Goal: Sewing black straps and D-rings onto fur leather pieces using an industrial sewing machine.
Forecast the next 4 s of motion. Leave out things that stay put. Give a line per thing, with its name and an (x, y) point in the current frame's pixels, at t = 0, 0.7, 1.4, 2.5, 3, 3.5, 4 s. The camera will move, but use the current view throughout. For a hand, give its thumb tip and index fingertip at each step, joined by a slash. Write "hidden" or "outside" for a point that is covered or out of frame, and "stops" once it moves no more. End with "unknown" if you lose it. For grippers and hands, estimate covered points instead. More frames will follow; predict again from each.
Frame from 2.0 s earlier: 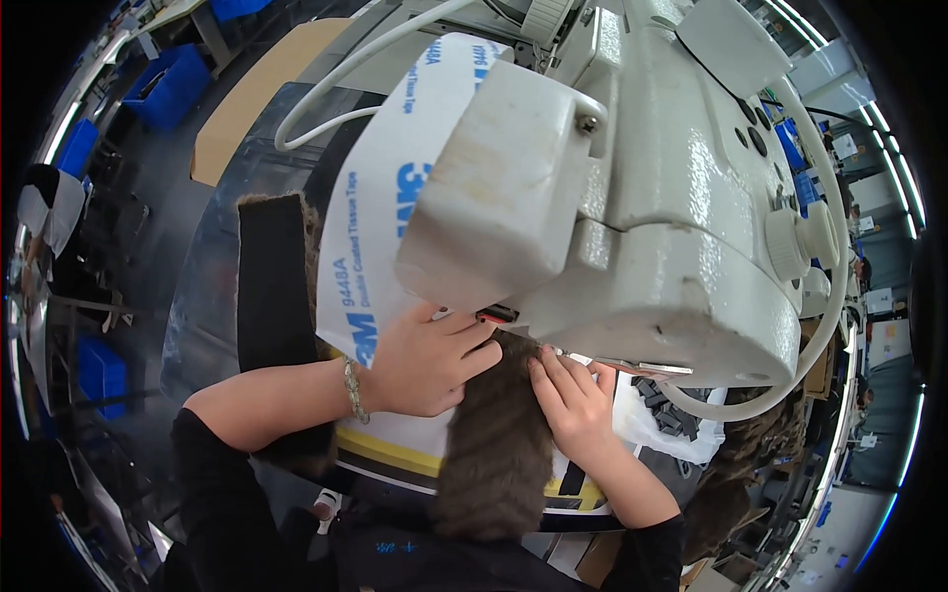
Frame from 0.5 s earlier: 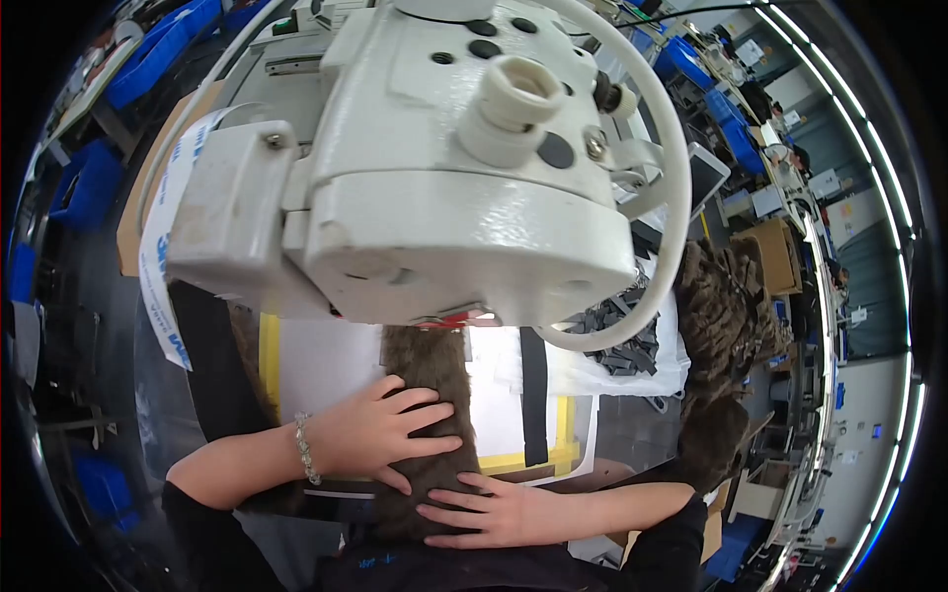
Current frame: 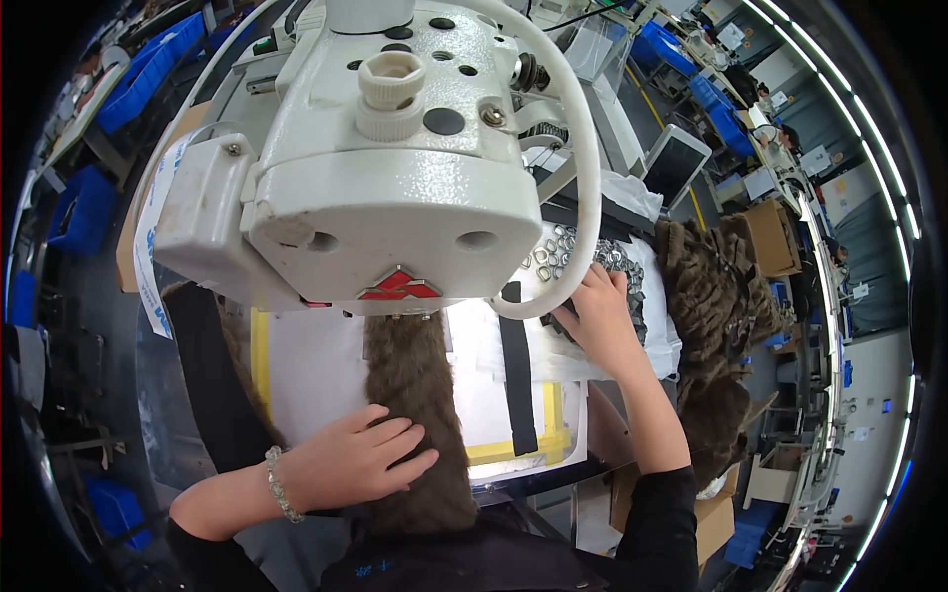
metal D-ring: hidden (482, 428) (473, 357) (443, 432) (415, 439) (427, 323) hidden
small black loop tab: hidden (448, 500) (389, 439) (438, 447) (418, 424) (428, 332) hidden
left hand: (400, 487)/(430, 456) (423, 508)/(432, 495) (379, 458)/(376, 460) (420, 482)/(431, 466) (414, 475)/(417, 465) (374, 398)/(372, 391) (387, 355)/(387, 327)
right hand: (556, 311)/(561, 301) (475, 427)/(465, 419) (475, 363)/(476, 357) (450, 442)/(436, 425) (433, 453)/(414, 438) (431, 339)/(427, 328) (427, 331)/(423, 319)

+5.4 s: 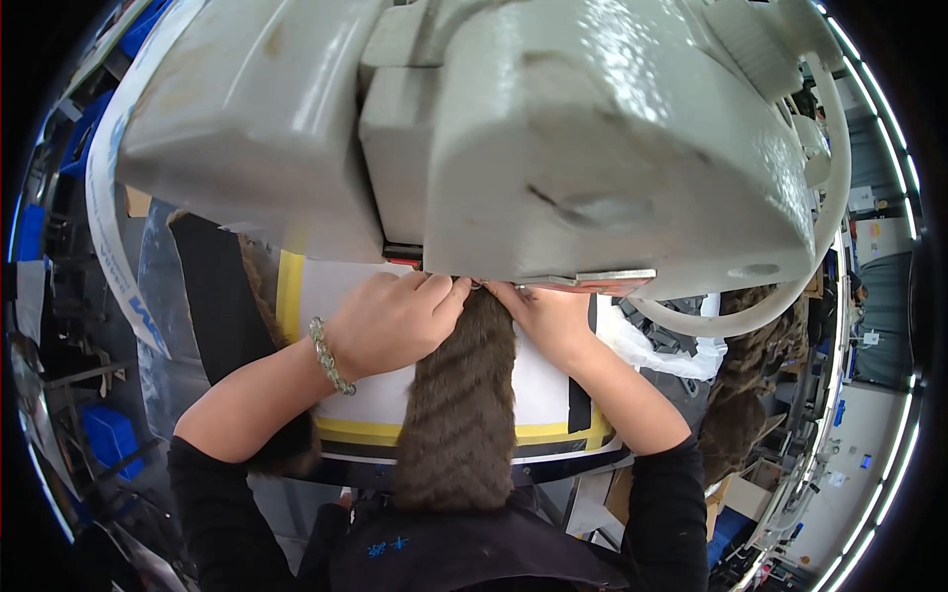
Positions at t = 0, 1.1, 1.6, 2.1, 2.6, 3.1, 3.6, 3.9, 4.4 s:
brown fur piece with black backing: (464, 397) (461, 403) (461, 401) (461, 398) (456, 391) (464, 394) (465, 394) (483, 415) (482, 454)
long black strap: hidden hidden hidden hidden hidden hidden hidden (511, 291) (490, 323)
metal D-ring: hidden hidden hidden hidden hidden (483, 276) (476, 278) (497, 338) hidden
small black loop tab: hidden hidden hidden hidden hidden hidden (478, 266) (499, 327) hidden
left hand: (450, 302)/(459, 289) (460, 341)/(446, 324) (458, 340)/(454, 308) (461, 332)/(466, 283) (450, 328)/(458, 273) (451, 340)/(470, 276) (431, 415)/(452, 330) (456, 482)/(456, 392) (489, 474)/(482, 388)
right hand: (487, 282)/(492, 266) (514, 303)/(506, 270) (502, 309)/(501, 272) (506, 293)/(505, 278) (503, 290)/(498, 270) (507, 303)/(494, 279) (541, 396)/(538, 324) (488, 456)/(479, 416) (489, 487)/(476, 459)

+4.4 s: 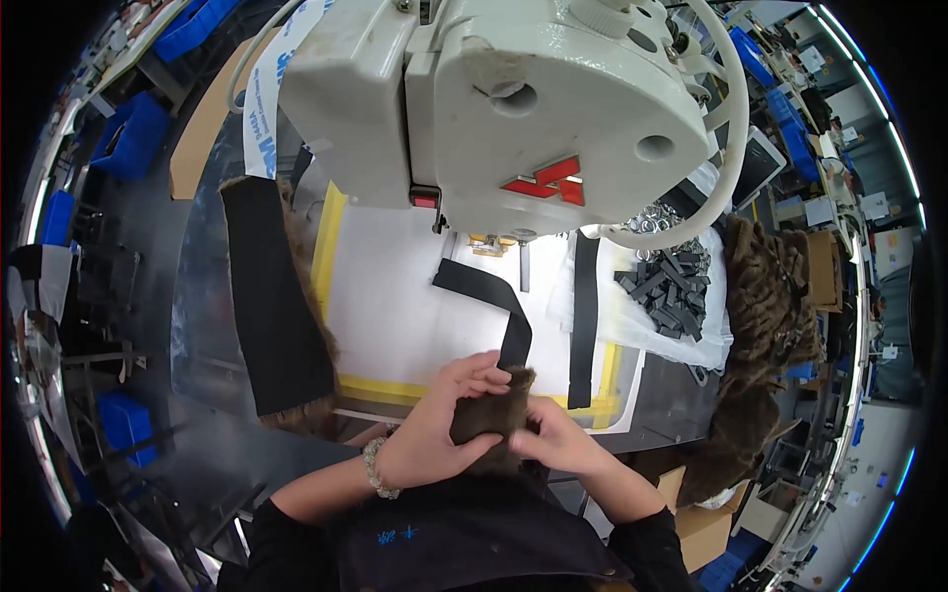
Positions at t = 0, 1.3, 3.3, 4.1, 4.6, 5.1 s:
brown fur piece with black backing: (489, 419) (489, 454) (494, 459) (498, 469) (494, 474) (483, 472)
long black strap: (501, 296) (500, 339) (498, 395) (515, 366) (489, 378) (489, 373)
metal D-ring: hidden (508, 447) hidden (518, 468) (515, 468) hidden
small black loop tab: hidden (513, 429) hidden (518, 451) (514, 453) (511, 445)
left hand: (496, 442)/(490, 351) (474, 428)/(476, 363) (487, 433)/(479, 391) (502, 458)/(507, 398) (498, 468)/(495, 444) (494, 461)/(498, 436)
right hand: (495, 454)/(484, 430) (532, 406)/(522, 427) (515, 445)/(516, 441) (522, 462)/(526, 446) (518, 449)/(514, 434) (505, 460)/(513, 449)

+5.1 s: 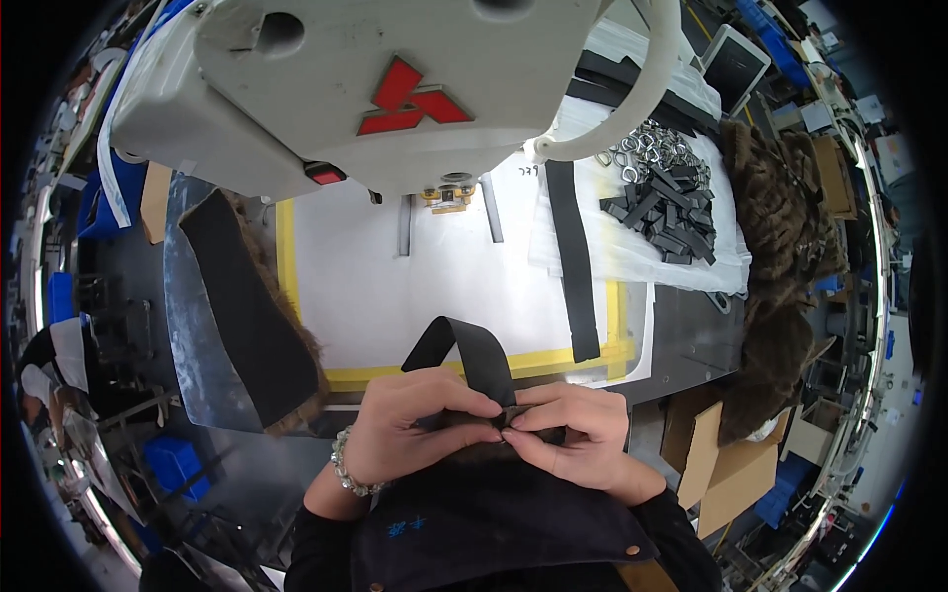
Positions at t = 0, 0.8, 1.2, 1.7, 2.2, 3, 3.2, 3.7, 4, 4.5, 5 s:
brown fur piece with black backing: (481, 451) (483, 457) (486, 460) (487, 461) (483, 458) (492, 436) (498, 440) (504, 459) (505, 463) (575, 472) (734, 428)
long black strap: (471, 340) (478, 349) (478, 349) (478, 346) (479, 343) (489, 338) (492, 344) (471, 356) (471, 362) (578, 390) hidden
metal D-ring: hidden hidden hidden hidden (501, 446) (515, 424) hidden hidden hidden hidden hidden
small black loop tab: (502, 420) (503, 432) (504, 435) (502, 434) (502, 427) (514, 403) (512, 403) hidden hidden hidden hidden
left hand: (494, 437)/(491, 410) (493, 448)/(490, 428) (495, 452)/(491, 432) (496, 450)/(489, 428) (496, 446)/(490, 417) (509, 423)/(478, 366) (501, 414)/(487, 366) (497, 436)/(499, 390) (499, 448)/(496, 406) (529, 502)/(555, 369) (602, 487)/(647, 428)
right hand: (506, 434)/(511, 422) (508, 441)/(532, 436) (512, 443)/(537, 434) (512, 442)/(535, 431) (514, 433)/(540, 417) (513, 425)/(527, 398) (513, 426)/(526, 407) (508, 435)/(503, 397) (508, 438)/(497, 402) (585, 454)/(596, 413) (801, 434)/(808, 432)

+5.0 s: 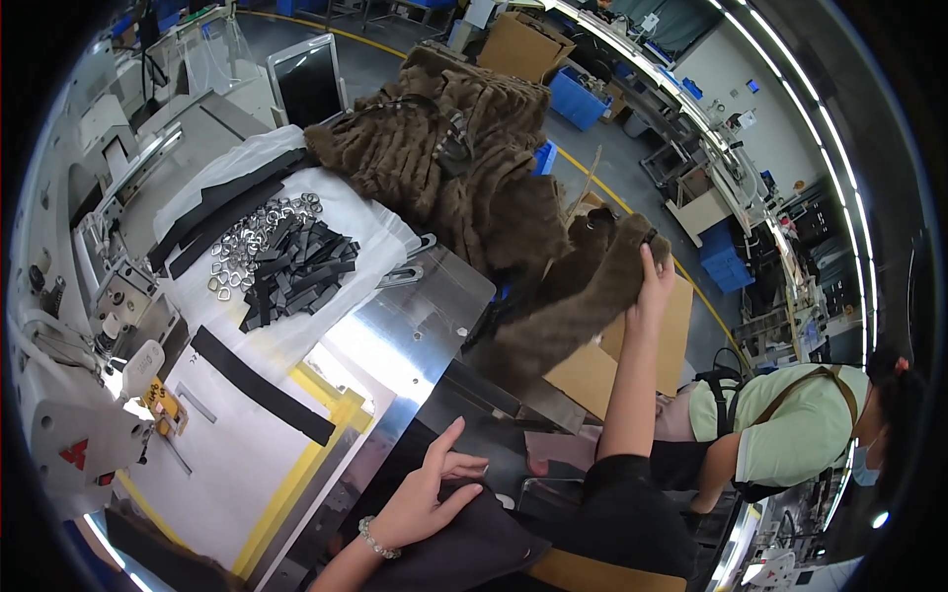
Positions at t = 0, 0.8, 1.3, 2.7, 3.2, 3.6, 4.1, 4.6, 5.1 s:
long black strap: (259, 388) (253, 381) (248, 364) (201, 427) (188, 428) (185, 427) stops
left hand: (474, 492)/(454, 422) (338, 444)/(322, 403) (286, 421)/(262, 382) (238, 461)/(234, 456) (257, 459)/(220, 427) (258, 455)/(214, 419) stops
right hand: (640, 247)/(647, 238) (440, 273)/(437, 252) (313, 410)/(278, 384) (234, 386)/(204, 393) (259, 418)/(232, 421) (256, 419)/(229, 418) stops

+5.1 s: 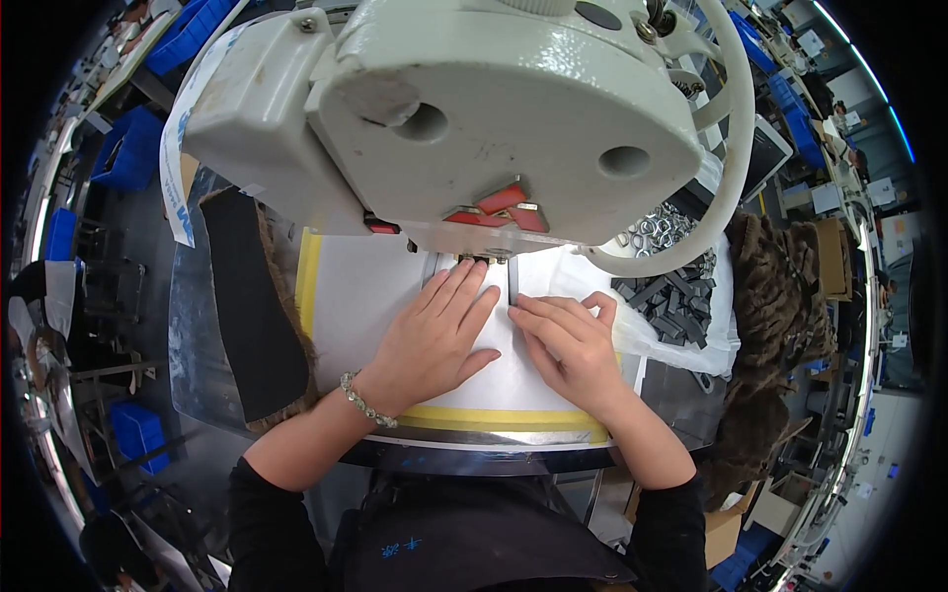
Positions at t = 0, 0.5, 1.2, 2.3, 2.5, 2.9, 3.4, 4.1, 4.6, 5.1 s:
brown fur piece with black backing: (255, 308) (255, 308) (255, 308) (484, 441) (488, 438) (463, 423) (465, 403) (462, 410) (463, 422) (471, 418)
left hand: (493, 354)/(491, 291) (492, 355)/(491, 291) (494, 355)/(491, 293) (428, 483)/(430, 474) (429, 424)/(446, 366) (430, 403)/(482, 377) (417, 400)/(454, 370) (449, 380)/(448, 363) (439, 376)/(454, 361) (465, 389)/(463, 339)
right hand: (529, 336)/(518, 314) (527, 338)/(516, 315) (532, 333)/(517, 316) (518, 420)/(496, 399) (519, 459)/(508, 438) (504, 488)/(480, 448) (498, 399)/(478, 311) (492, 379)/(476, 349) (489, 381)/(478, 359) (502, 423)/(486, 425)

